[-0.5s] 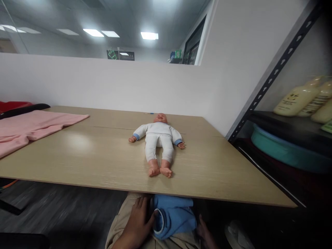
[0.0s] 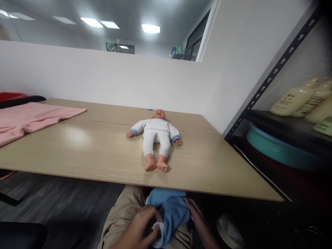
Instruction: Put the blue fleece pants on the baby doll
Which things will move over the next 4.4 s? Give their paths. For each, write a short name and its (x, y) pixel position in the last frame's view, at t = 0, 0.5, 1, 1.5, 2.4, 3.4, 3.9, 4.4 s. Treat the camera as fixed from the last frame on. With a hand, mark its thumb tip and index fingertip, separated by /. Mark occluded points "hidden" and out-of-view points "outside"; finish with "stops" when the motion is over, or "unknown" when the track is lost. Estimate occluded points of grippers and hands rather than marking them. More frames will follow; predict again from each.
blue fleece pants: (169, 213) (169, 221) (166, 210) (179, 186) (157, 178) (163, 150) (167, 138) (165, 133)
left hand: (161, 225)/(162, 225) (159, 236)/(163, 226) (161, 201)/(162, 181) (168, 165)/(167, 158) (173, 143)/(172, 146) (161, 133)/(161, 134) unknown
right hand: (187, 199)/(183, 199) (174, 209)/(170, 200) (175, 199)/(163, 193) (192, 172)/(177, 166) (175, 168)/(178, 163) (168, 146)/(164, 142) (166, 133)/(158, 127) (170, 126)/(158, 126)

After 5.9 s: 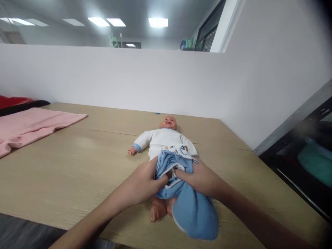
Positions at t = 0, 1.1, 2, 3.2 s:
blue fleece pants: (184, 190) (174, 204) (175, 221) (176, 187)
left hand: (168, 173)/(170, 168) (150, 189)/(153, 182) (164, 214)/(163, 207) (151, 178)/(148, 173)
right hand: (173, 166)/(166, 165) (167, 189)/(166, 188) (176, 217)/(165, 196) (170, 184)/(164, 165)

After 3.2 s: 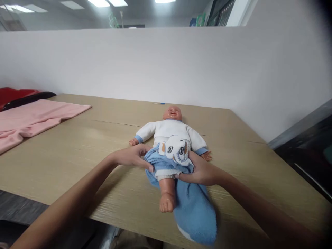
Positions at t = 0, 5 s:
blue fleece pants: (182, 180) (187, 189)
left hand: (155, 170)/(152, 164) (188, 192)/(187, 179)
right hand: (175, 176)/(169, 157) (199, 203)/(204, 193)

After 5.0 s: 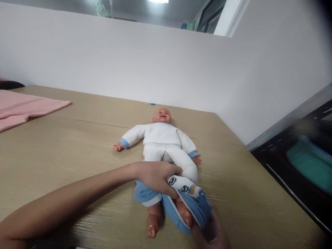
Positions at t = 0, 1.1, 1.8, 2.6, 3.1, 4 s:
blue fleece pants: (175, 196) (170, 182) (164, 169) (164, 163) (164, 164) (161, 164)
left hand: (177, 200)/(176, 185) (155, 180)/(154, 167) (151, 152)/(150, 151) (147, 140)/(145, 138) (146, 143)/(145, 144) (140, 135)/(139, 139)
right hand: (188, 209)/(192, 197) (191, 163)/(190, 165) (179, 151)/(179, 153) (176, 144)/(176, 150) (181, 145)/(180, 146) (181, 143)/(176, 141)

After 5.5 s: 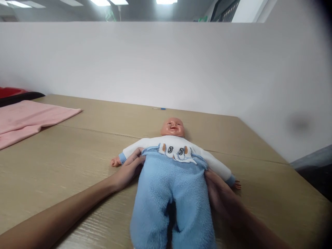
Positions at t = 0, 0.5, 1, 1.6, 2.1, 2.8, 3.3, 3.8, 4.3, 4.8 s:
blue fleece pants: (172, 192) (170, 194) (172, 192) (172, 194) (177, 194) (177, 195) (176, 196) (178, 196) (177, 195) (175, 191)
left hand: (148, 156)/(150, 155) (145, 155)/(149, 156) (155, 146)/(153, 151) (153, 160)/(151, 164) (149, 151)/(150, 155) (147, 150)/(148, 155) (152, 150)/(151, 153) (150, 151)/(149, 155) (149, 154)/(147, 155) (147, 154)/(146, 154)
right hand: (202, 168)/(193, 159) (203, 170)/(196, 164) (193, 156)/(195, 159) (202, 168)/(193, 167) (205, 164)/(197, 161) (210, 164)/(200, 160) (205, 163)/(202, 164) (211, 166)/(205, 166) (174, 139)/(171, 137) (141, 146)/(138, 143)

